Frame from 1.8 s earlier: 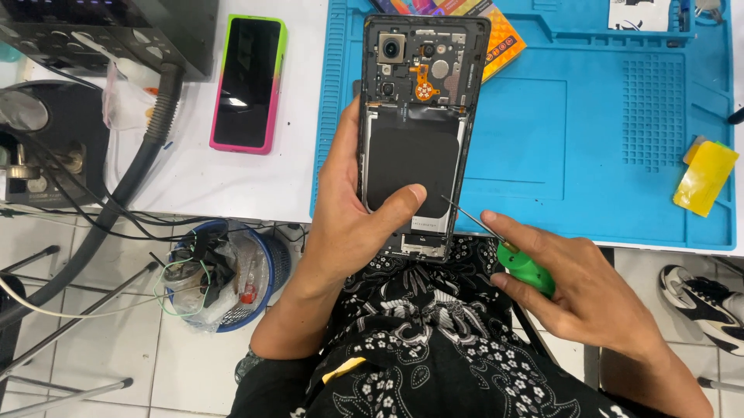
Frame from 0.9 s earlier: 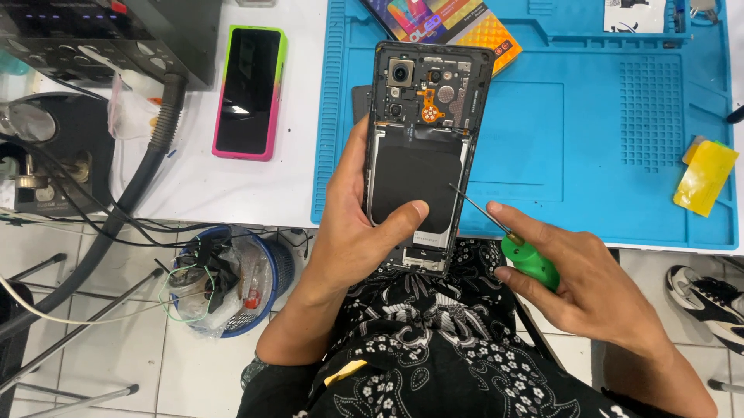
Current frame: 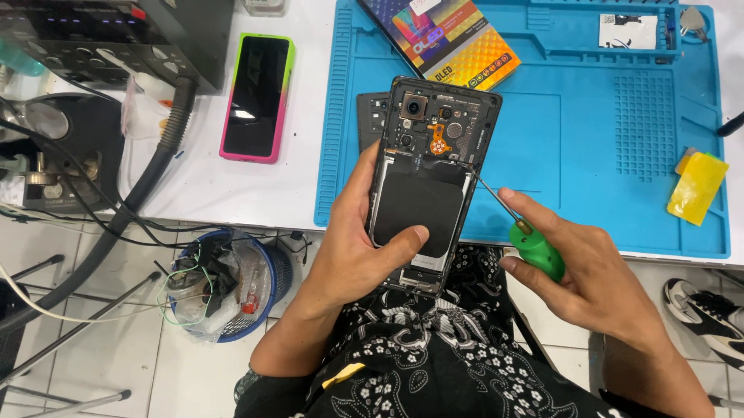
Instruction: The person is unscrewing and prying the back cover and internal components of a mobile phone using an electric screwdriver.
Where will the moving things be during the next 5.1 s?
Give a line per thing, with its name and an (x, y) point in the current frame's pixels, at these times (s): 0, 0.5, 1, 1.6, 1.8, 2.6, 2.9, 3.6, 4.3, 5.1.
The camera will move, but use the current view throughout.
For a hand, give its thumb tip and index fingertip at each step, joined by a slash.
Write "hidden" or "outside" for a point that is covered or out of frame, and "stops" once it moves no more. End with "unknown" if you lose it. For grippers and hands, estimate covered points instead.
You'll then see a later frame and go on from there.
opened black phone with exposed internals: (431, 187) (408, 195) (365, 218) (364, 227) (367, 231) (363, 236) (371, 238) (372, 238) (386, 246) (397, 251)
green electric screwdriver: (538, 252) (514, 247) (477, 258) (487, 256) (493, 250) (498, 250) (501, 246) (502, 262) (517, 250) (523, 242)
left hand: (424, 223)/(404, 136) (397, 231)/(380, 146) (344, 263)/(329, 176) (337, 284)/(323, 189) (338, 289)/(316, 189) (333, 296)/(322, 195) (342, 290)/(328, 193) (361, 275)/(344, 191) (373, 283)/(366, 204) (384, 285)/(380, 208)
right hand: (507, 266)/(503, 193) (484, 262)/(481, 191) (453, 272)/(442, 205) (464, 274)/(458, 199) (469, 268)/(465, 193) (474, 264)/(470, 184) (475, 261)/(478, 185) (475, 275)/(471, 203) (493, 260)/(475, 188) (497, 257)/(477, 183)

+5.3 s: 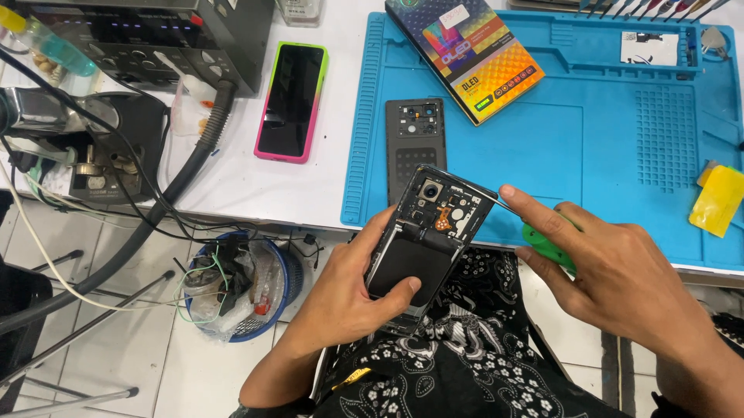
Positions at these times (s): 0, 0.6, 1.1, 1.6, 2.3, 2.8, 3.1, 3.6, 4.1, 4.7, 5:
opened black phone with exposed internals: (423, 250) (423, 250) (423, 243) (502, 146) (493, 147) (493, 147) (493, 147) (493, 147) (493, 147) (493, 147) (496, 141)
green electric screwdriver: (551, 244) (560, 251) (616, 248) (648, 254) (577, 267) (498, 296) (479, 318) (507, 288) (487, 293) (557, 253) (562, 252)
left hand: (416, 279)/(410, 206) (417, 279)/(409, 208) (418, 272)/(412, 198) (512, 164)/(490, 89) (543, 152)/(525, 122) (459, 214)/(450, 217) (371, 195)/(366, 207) (269, 216)/(282, 217) (190, 316)/(180, 289) (498, 132)/(471, 117) (513, 135)/(503, 110)
right hand: (523, 260)/(508, 186) (533, 265)/(520, 190) (577, 264)/(606, 177) (600, 243)/(652, 170) (538, 266)/(552, 196) (467, 316)/(465, 251) (450, 341)/(442, 273) (474, 296)/(474, 235) (457, 289)/(461, 235) (544, 234)/(558, 189) (549, 232)/(553, 183)

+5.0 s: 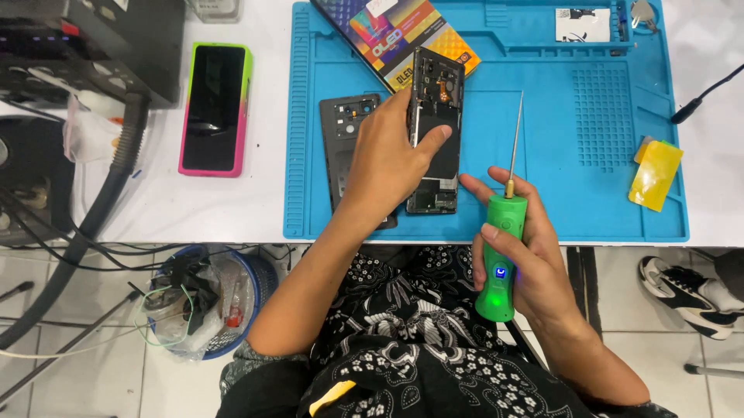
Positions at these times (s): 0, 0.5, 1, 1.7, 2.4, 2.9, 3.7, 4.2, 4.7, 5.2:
opened black phone with exposed internals: (436, 132) (429, 223) (432, 257) (432, 263) (427, 264) (419, 265) (406, 266) (416, 271) (408, 269) (413, 252)
green electric screwdriver: (501, 247) (535, 239) (541, 241) (550, 249) (557, 256) (565, 258) (568, 268) (544, 244) (563, 253) (565, 245)
left hand: (446, 128)/(435, 102) (444, 212)/(433, 169) (443, 250)/(435, 210) (444, 256)/(435, 220) (439, 258)/(428, 220) (433, 259)/(422, 215) (421, 256)/(414, 213) (431, 263)/(421, 229) (424, 260)/(415, 219) (424, 246)/(419, 200)
right hand: (485, 229)/(489, 176) (508, 254)/(518, 173) (526, 256)/(505, 183) (530, 266)/(510, 193) (539, 270)/(520, 199) (548, 272)/(528, 204) (549, 282)/(533, 210) (531, 263)/(501, 202) (549, 269)/(524, 208) (517, 264)/(539, 187)

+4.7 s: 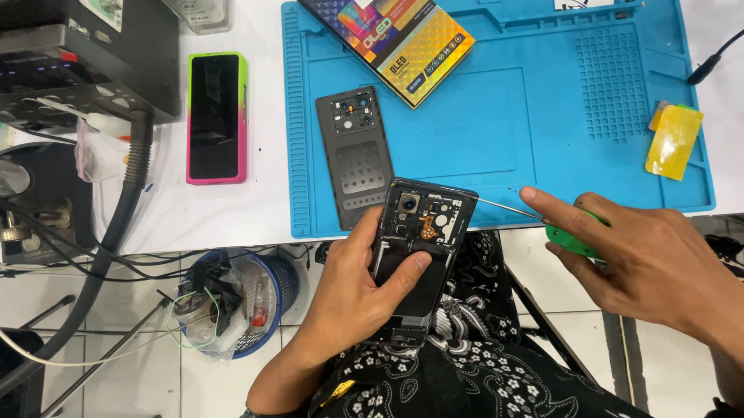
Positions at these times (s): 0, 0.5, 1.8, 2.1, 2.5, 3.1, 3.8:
opened black phone with exposed internals: (415, 262) (417, 247) (422, 182) (424, 182) (437, 189) (466, 191) (469, 163)
green electric screwdriver: (575, 235) (575, 227) (582, 205) (608, 115) (642, 66) (654, 106) (654, 106)
left hand: (425, 254)/(415, 213) (425, 239)/(418, 193) (335, 189)/(393, 136) (349, 183)/(395, 140) (351, 184)/(408, 148) (450, 185)/(435, 121) (464, 175)/(417, 100)
right hand: (562, 252)/(531, 192) (526, 250)/(543, 168) (548, 193)/(583, 152) (585, 126)/(639, 63) (620, 80)/(691, 21) (495, 196)/(494, 146) (558, 136)/(548, 104)

